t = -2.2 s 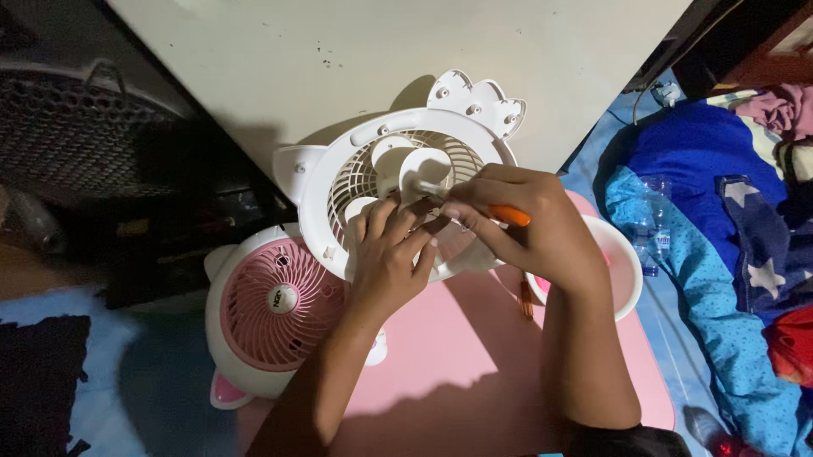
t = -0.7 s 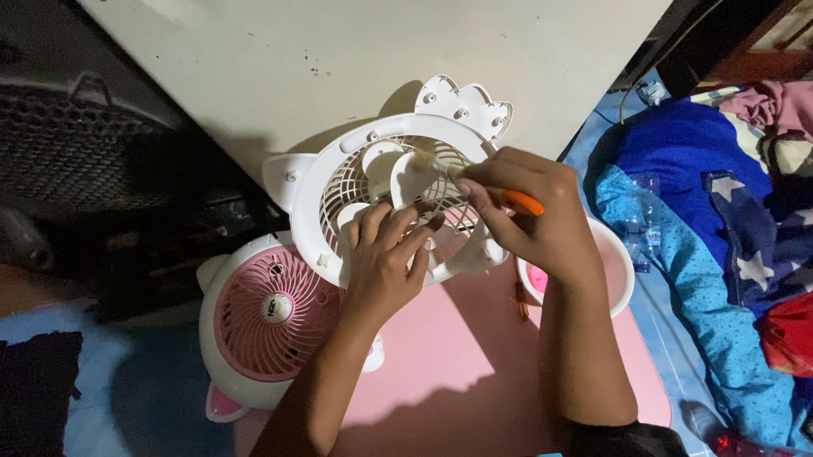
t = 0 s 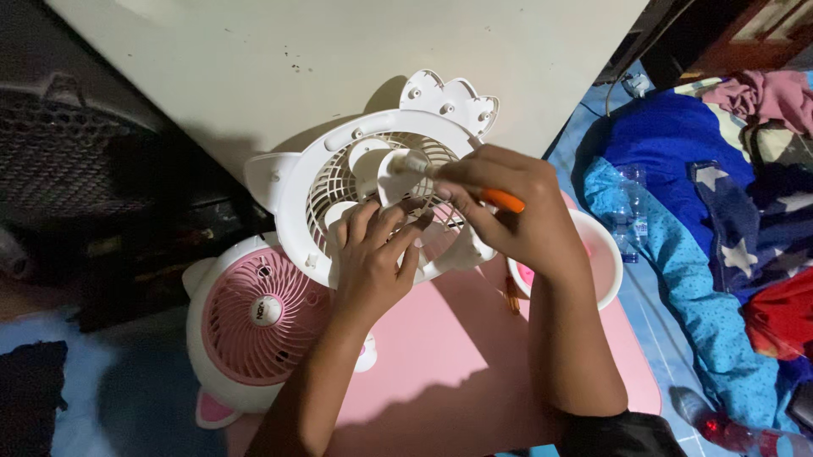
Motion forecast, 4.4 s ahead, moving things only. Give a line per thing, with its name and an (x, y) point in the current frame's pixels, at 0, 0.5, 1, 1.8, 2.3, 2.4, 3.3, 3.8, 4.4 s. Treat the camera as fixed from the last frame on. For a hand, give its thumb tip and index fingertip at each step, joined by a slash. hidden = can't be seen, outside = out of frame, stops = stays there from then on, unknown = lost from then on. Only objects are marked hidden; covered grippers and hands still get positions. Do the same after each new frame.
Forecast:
right hand: (446, 191)/(441, 176) (445, 191)/(442, 178) (445, 182)/(444, 169) (428, 201)/(429, 184) (446, 194)/(444, 179) (445, 198)/(446, 188) (439, 198)/(436, 190) (453, 176)/(449, 166) (446, 189)/(444, 178)

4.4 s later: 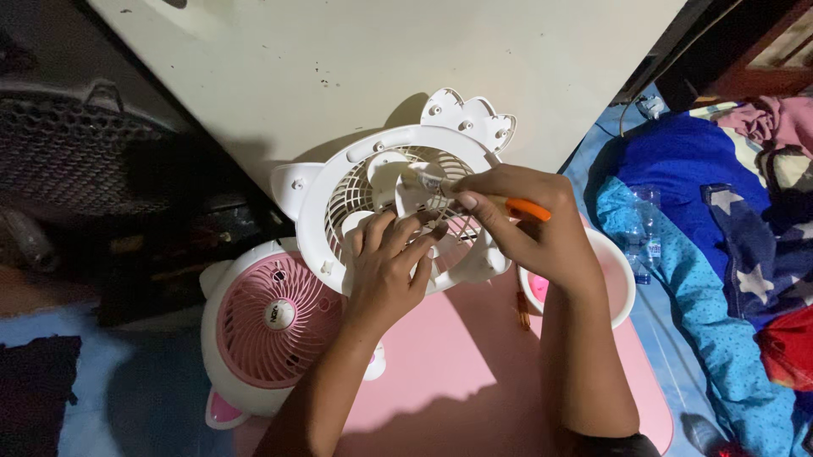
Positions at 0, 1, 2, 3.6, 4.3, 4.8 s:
small paintbrush with orange-tipped handle: (483, 194) (495, 197) (494, 187) hidden hidden (526, 210)
left hand: (427, 256)/(433, 238) (427, 255)/(443, 232) (427, 255)/(441, 232) (424, 251)/(438, 226) (423, 247)/(440, 222) (426, 248)/(434, 227)
right hand: (467, 198)/(466, 187) (484, 197)/(480, 188) (483, 190)/(479, 176) unknown

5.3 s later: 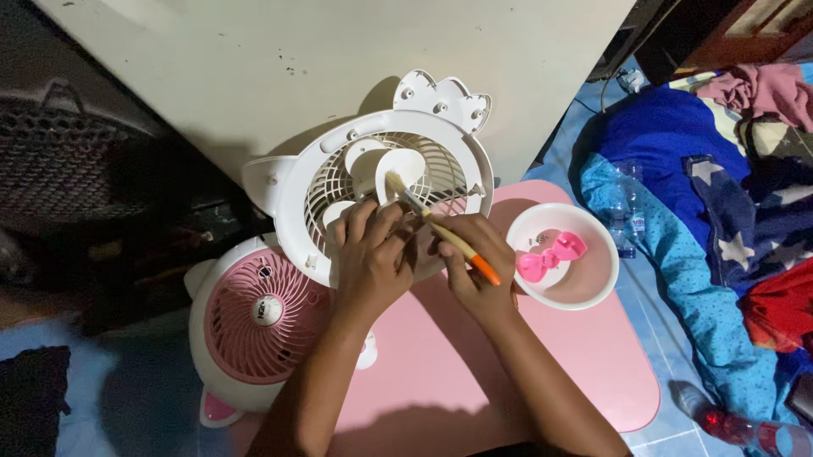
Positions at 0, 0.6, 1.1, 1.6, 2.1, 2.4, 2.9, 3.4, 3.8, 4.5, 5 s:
small paintbrush with orange-tipped handle: (440, 230) (440, 225) (439, 215) (453, 218) (463, 222) (458, 221) (468, 221) (457, 222) (451, 227) (462, 220) (471, 229)
left hand: (408, 244)/(413, 226) (407, 249)/(415, 225) (410, 243)/(417, 220) (411, 242)/(422, 220) (412, 241)/(423, 219) (413, 242)/(422, 221) (413, 240)/(425, 217) (414, 240)/(424, 217) (415, 241)/(424, 221) (415, 242)/(426, 220) (415, 241)/(426, 213)
right hand: (446, 238)/(443, 218) (432, 247)/(439, 220) (434, 235)/(441, 219) (449, 233)/(454, 215) (462, 233)/(465, 218) (460, 234)/(461, 219) (465, 230)/(467, 215) (462, 237)/(464, 220) (458, 238)/(460, 223) (464, 232)/(466, 217) (473, 229)/(468, 222)

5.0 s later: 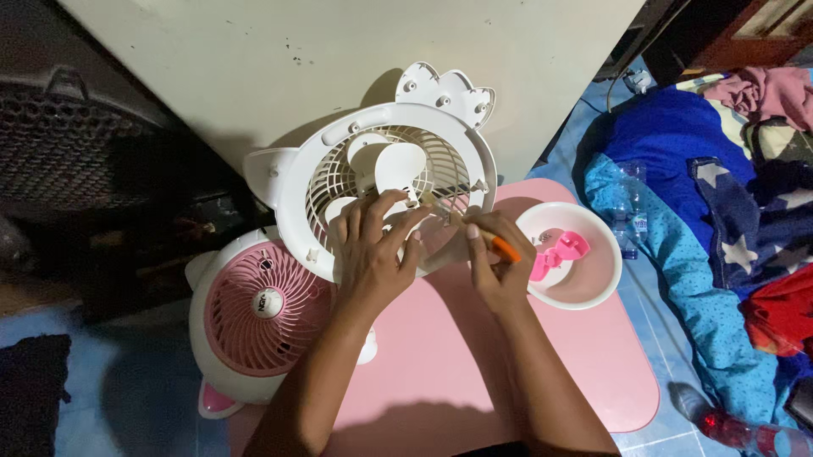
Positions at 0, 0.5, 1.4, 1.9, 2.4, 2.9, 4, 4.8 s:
small paintbrush with orange-tipped handle: (470, 226) (469, 225) (463, 231) (450, 232) (440, 192) (445, 195) (452, 190) (451, 199)
left hand: (414, 237)/(425, 209) (413, 236)/(419, 217) (396, 227)/(402, 199) (393, 226)/(403, 198) (391, 228)/(390, 197) (394, 227)/(394, 195) stops
right hand: (472, 226)/(468, 219) (472, 224)/(464, 215) (464, 230)/(458, 222) (446, 232)/(444, 220) (434, 197)/(435, 187) (436, 196)/(438, 188) (451, 197)/(446, 183) (447, 203)/(445, 192)

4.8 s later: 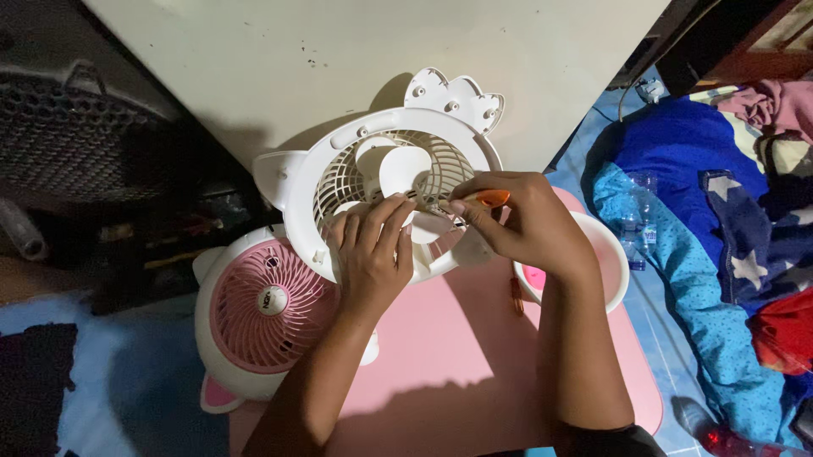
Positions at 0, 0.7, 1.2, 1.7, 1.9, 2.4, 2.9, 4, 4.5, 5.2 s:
small paintbrush with orange-tipped handle: (462, 202) (466, 194) (469, 197) (463, 199) (463, 192) (463, 193) (463, 202) (465, 194) (467, 198) (529, 171)
right hand: (458, 206)/(457, 195) (464, 201)/(459, 189) (467, 199)/(462, 188) (459, 198)/(458, 188) (461, 195)/(458, 187) (460, 195)/(459, 185) (457, 203)/(456, 191) (463, 198)/(459, 186) (467, 201)/(466, 191) (528, 172)/(527, 165)

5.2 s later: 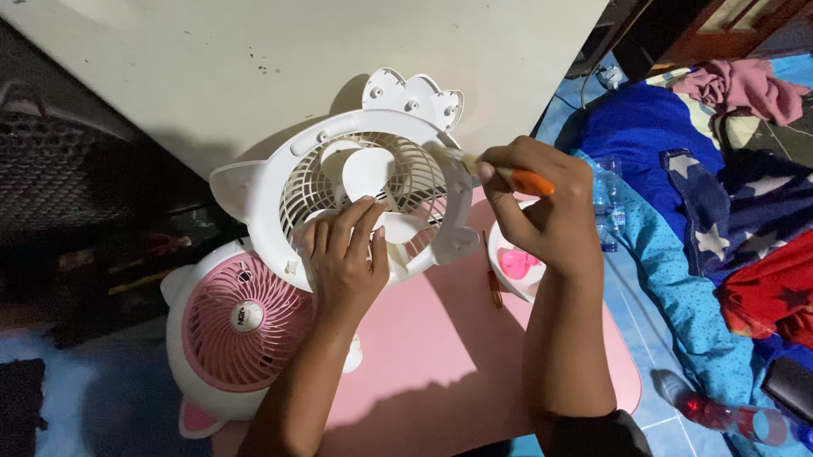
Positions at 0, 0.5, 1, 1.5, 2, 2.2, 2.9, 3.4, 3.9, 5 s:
small paintbrush with orange-tipped handle: (489, 168) (493, 168) (482, 172) (485, 173) (435, 184) (422, 191) (409, 205) (388, 219) (335, 245) (309, 221)
white three-blade fan propeller: (363, 209) (361, 209) (365, 208) (364, 208) (358, 210) (355, 211) (348, 216) (315, 235) (324, 231) (321, 228)
left hand: (378, 229)/(377, 203) (377, 229)/(377, 203) (378, 229)/(377, 204) (377, 229)/(377, 203) (374, 231)/(371, 209) (370, 232)/(367, 211) (371, 243)/(362, 215) (317, 240)/(313, 217) (304, 259)/(271, 224) (262, 254)/(229, 227)
right hand: (488, 168)/(486, 162) (486, 174)/(480, 162) (487, 183)/(480, 166) (488, 182)/(480, 166) (429, 191)/(423, 181) (416, 202)/(410, 186) (410, 216)/(400, 199) (393, 225)/(385, 210) (334, 252)/(328, 236) (320, 240)/(309, 221)

